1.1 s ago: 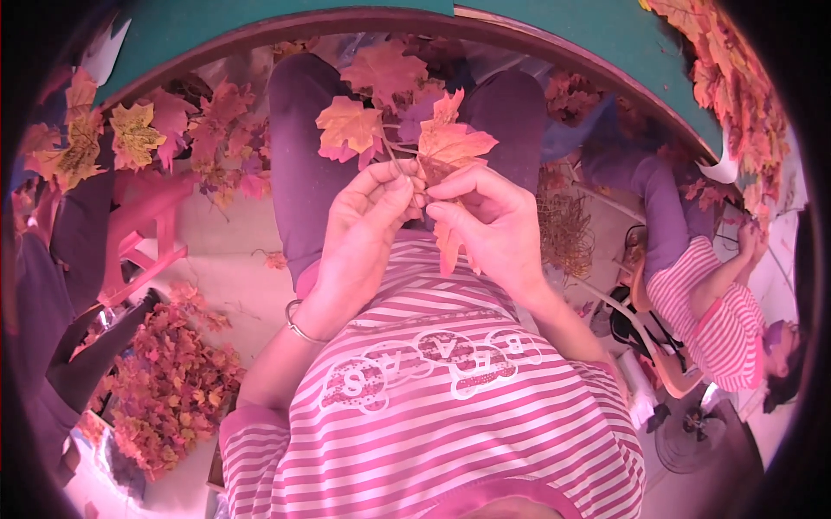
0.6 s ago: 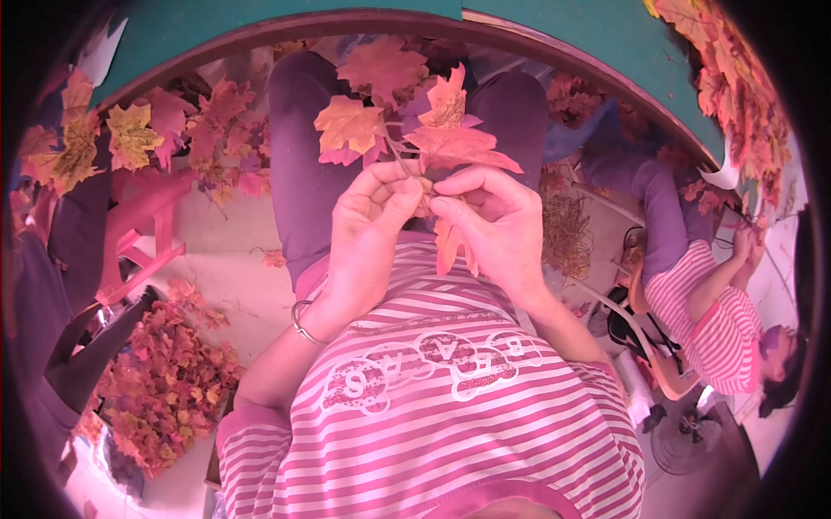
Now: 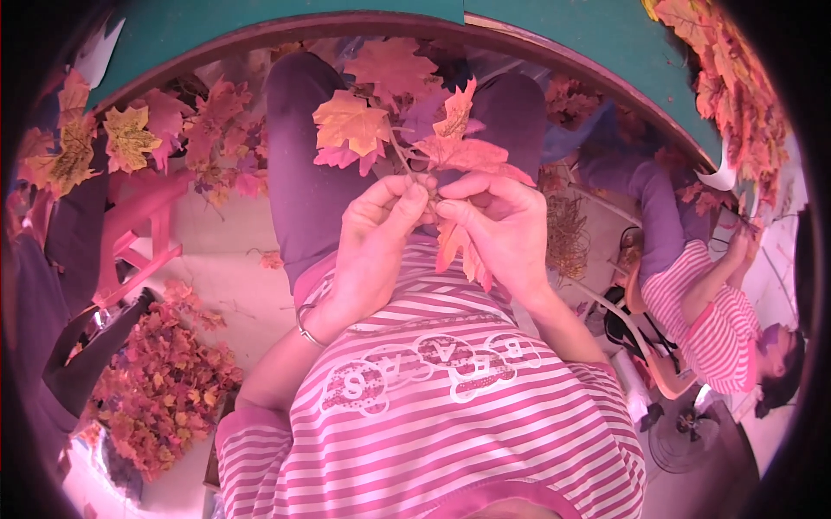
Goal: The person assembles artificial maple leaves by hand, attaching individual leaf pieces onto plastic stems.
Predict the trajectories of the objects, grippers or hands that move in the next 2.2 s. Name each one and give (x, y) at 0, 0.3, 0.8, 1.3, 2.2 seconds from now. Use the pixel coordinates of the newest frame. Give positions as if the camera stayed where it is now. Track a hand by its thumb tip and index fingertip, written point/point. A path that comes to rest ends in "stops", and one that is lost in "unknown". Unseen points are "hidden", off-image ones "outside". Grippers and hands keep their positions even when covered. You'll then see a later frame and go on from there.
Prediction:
artificial maple leaf sprig: (418, 153) (418, 162) (426, 127) (380, 120) (376, 129)
left hand: (415, 188)/(430, 185) (417, 198)/(432, 196) (410, 189)/(417, 161) (355, 167)/(353, 159) (339, 156)/(333, 140)
right hand: (441, 207)/(442, 193) (436, 208)/(439, 194) (433, 141)/(427, 129) unknown

